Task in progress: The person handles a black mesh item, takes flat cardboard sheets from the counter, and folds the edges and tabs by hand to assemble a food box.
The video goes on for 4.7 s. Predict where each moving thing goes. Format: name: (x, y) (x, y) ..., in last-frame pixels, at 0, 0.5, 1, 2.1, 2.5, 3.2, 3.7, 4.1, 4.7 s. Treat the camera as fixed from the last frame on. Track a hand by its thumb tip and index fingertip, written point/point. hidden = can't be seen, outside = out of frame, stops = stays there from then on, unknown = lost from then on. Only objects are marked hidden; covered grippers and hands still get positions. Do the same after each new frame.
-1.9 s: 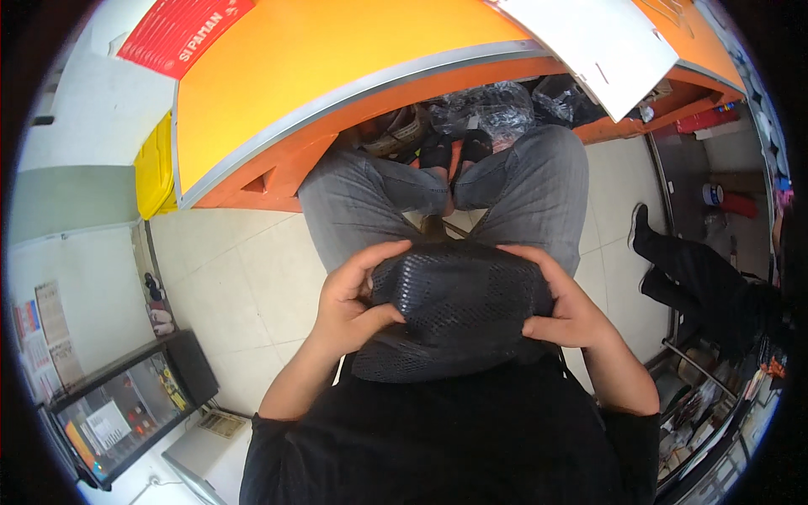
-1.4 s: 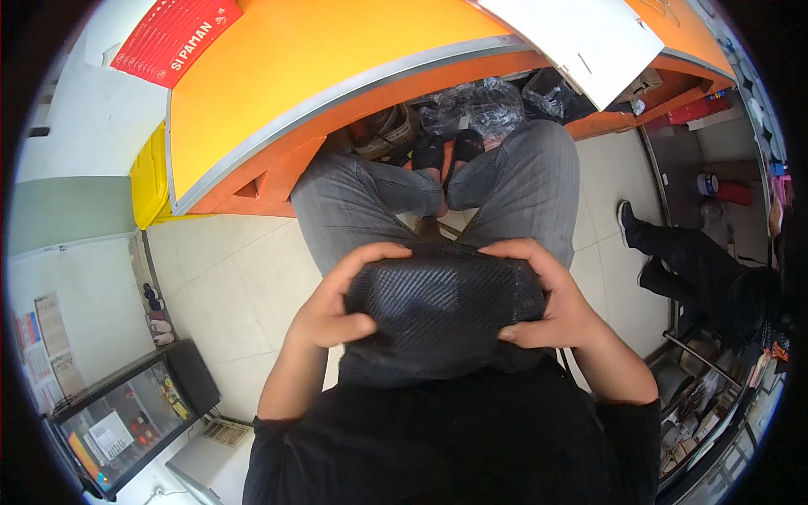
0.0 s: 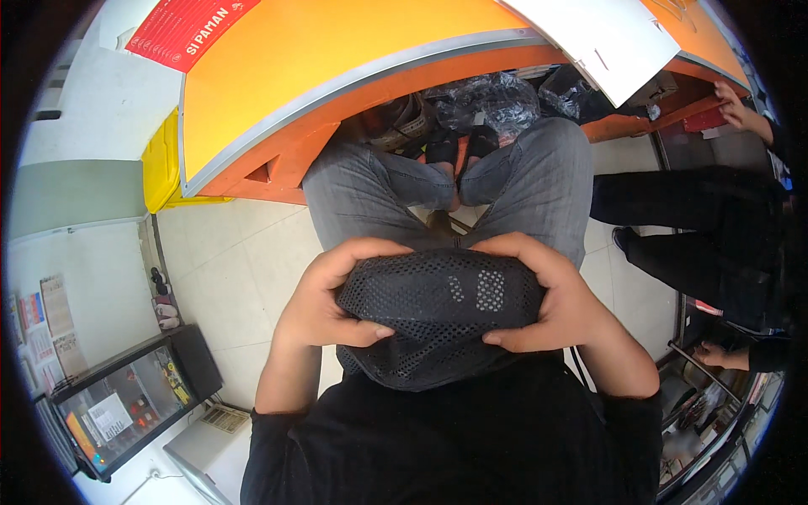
black mesh pouch: (439, 311) (432, 308) (441, 283) (474, 297) (466, 290) (475, 271) (479, 282) (467, 302) (467, 284)
left hand: (387, 336)/(399, 251) (381, 326)/(403, 251) (381, 254)/(396, 210) (414, 311)/(436, 247) (422, 280)/(423, 221) (425, 310)/(434, 193) (418, 306)/(429, 196) (424, 281)/(432, 205) (405, 290)/(434, 222)
right hand: (489, 342)/(470, 254) (491, 340)/(460, 284) (528, 310)/(479, 231) (539, 307)/(525, 229) (530, 304)/(511, 227) (509, 302)/(515, 208) (531, 279)/(523, 219) (524, 293)/(513, 229) (540, 282)/(512, 219)

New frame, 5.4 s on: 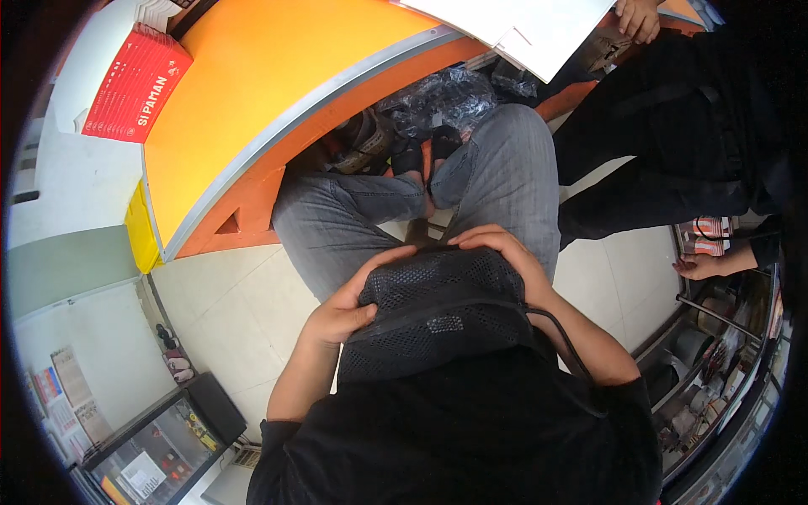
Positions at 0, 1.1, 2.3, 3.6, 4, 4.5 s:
black mesh pouch: (437, 313) (425, 302) (448, 305) (432, 340) (441, 318) (437, 305)
left hand: (379, 309)/(405, 251) (365, 324)/(370, 246) (377, 307)/(387, 246) (362, 314)/(377, 262) (355, 321)/(378, 264) (354, 300)/(381, 248)
right hand: (463, 286)/(459, 247) (528, 250)/(502, 200) (495, 270)/(478, 217) (453, 296)/(436, 242) (473, 311)/(462, 256) (472, 299)/(464, 235)

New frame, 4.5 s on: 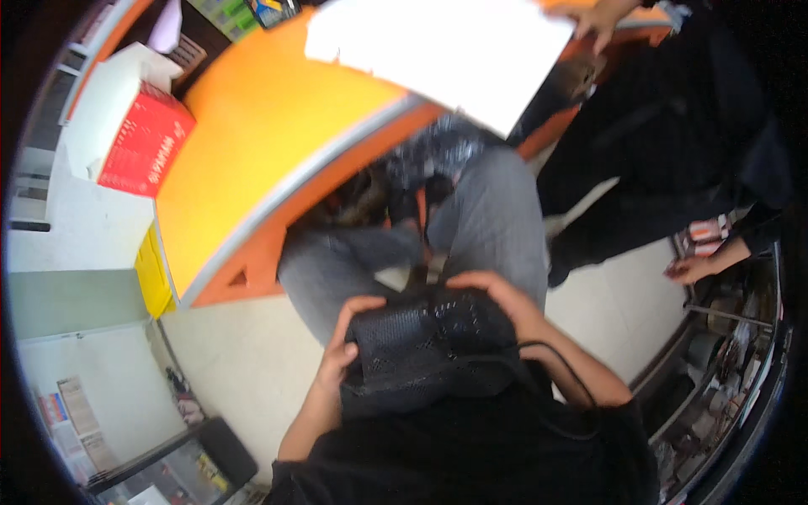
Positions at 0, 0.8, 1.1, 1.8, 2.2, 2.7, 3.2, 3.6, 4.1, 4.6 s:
black mesh pouch: (429, 347) (416, 312) (416, 313) (430, 312) (438, 313) (447, 319) (430, 300) (459, 299) hidden hidden
left hand: (354, 346)/(378, 299) (374, 302)/(386, 285) (378, 299)/(389, 277) (396, 292)/(393, 289) (399, 291)/(393, 290) (401, 294)/(396, 290) (356, 341)/(358, 324) (339, 357)/(339, 336) (380, 307)/(388, 279) (317, 319)/(324, 284)
right hand: (462, 339)/(449, 283) (450, 268)/(421, 260) (444, 281)/(419, 276) (449, 285)/(439, 280) (481, 297)/(476, 291) (519, 327)/(516, 320) (365, 264)/(363, 273) (403, 300)/(403, 308) (565, 382)/(559, 383) (549, 267)/(548, 265)

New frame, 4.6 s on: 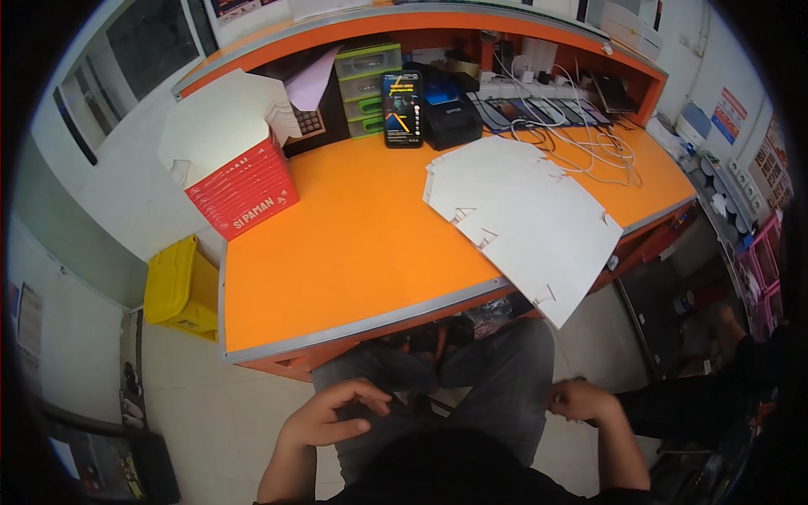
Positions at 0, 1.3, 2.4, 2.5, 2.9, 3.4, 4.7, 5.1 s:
bunch of white and red cardboard box blanks: (528, 221) (518, 212) (282, 271) (240, 230) (238, 197) (238, 197) (410, 354) (414, 335)
left hand: (371, 425)/(385, 400) (348, 352)/(351, 339) (286, 405)/(280, 366) (253, 396)/(236, 357) (217, 318)/(201, 295) (213, 322)/(202, 300) (316, 403)/(326, 372) (336, 402)/(333, 374)
right hand: (548, 415)/(547, 414) (528, 264)/(529, 250) (444, 288)/(451, 242) (416, 283)/(412, 245) (367, 251)/(361, 230) (368, 252)/(360, 232) (493, 359)/(486, 347) (492, 344)/(487, 339)

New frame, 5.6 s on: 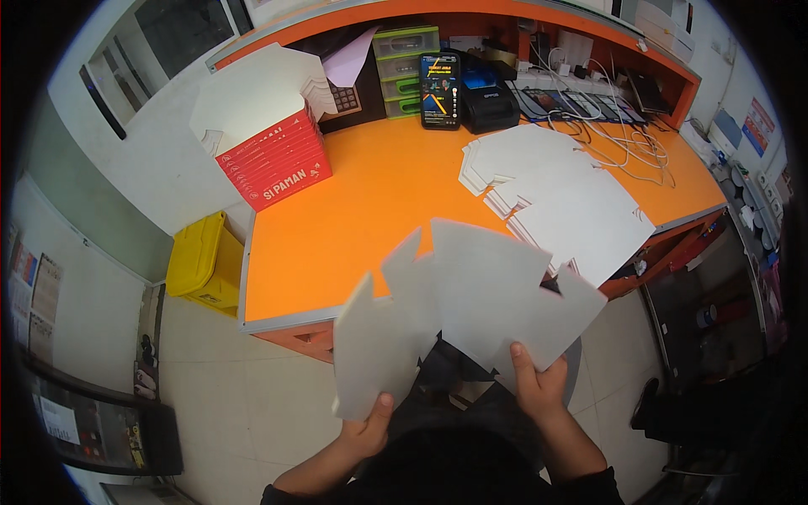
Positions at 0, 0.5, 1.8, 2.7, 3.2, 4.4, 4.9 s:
bunch of white and red cardboard box blanks: (448, 303) (432, 344) (396, 299) (391, 338) (388, 330) (243, 357) (363, 361)
left hand: (386, 396)/(392, 369) (440, 417)/(434, 370) (380, 402)/(375, 373) (432, 439)/(438, 414) (409, 410)/(413, 387) (264, 408)/(248, 371) (248, 396)/(250, 349)
right hand: (515, 345)/(511, 335) (448, 397)/(447, 364) (437, 223)/(433, 194) (369, 289)/(361, 235) (361, 287)/(359, 235) (295, 426)/(266, 387) (472, 331)/(450, 313)

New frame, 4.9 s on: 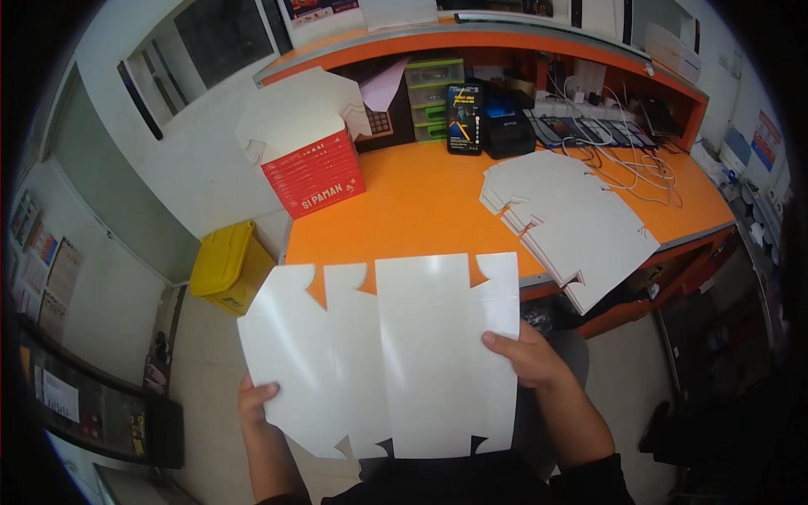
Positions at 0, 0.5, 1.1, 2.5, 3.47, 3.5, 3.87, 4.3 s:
bunch of white and red cardboard box blanks: (385, 356) (384, 293) (391, 319) (448, 362) (469, 330) (464, 332) (406, 380) (385, 392)
left hand: (272, 383)/(278, 343) (335, 359)/(330, 324) (336, 376)/(331, 352) (369, 414)/(370, 388) (411, 366)/(410, 352) (410, 365)/(407, 349) (412, 376)/(392, 343) (394, 383)/(384, 353)
right hand: (485, 331)/(466, 316) (456, 330)/(451, 314) (496, 371)/(495, 336) (517, 412)/(518, 388) (512, 422)/(520, 409) (506, 425)/(515, 414) (465, 446)/(469, 436) (441, 452)/(441, 442)

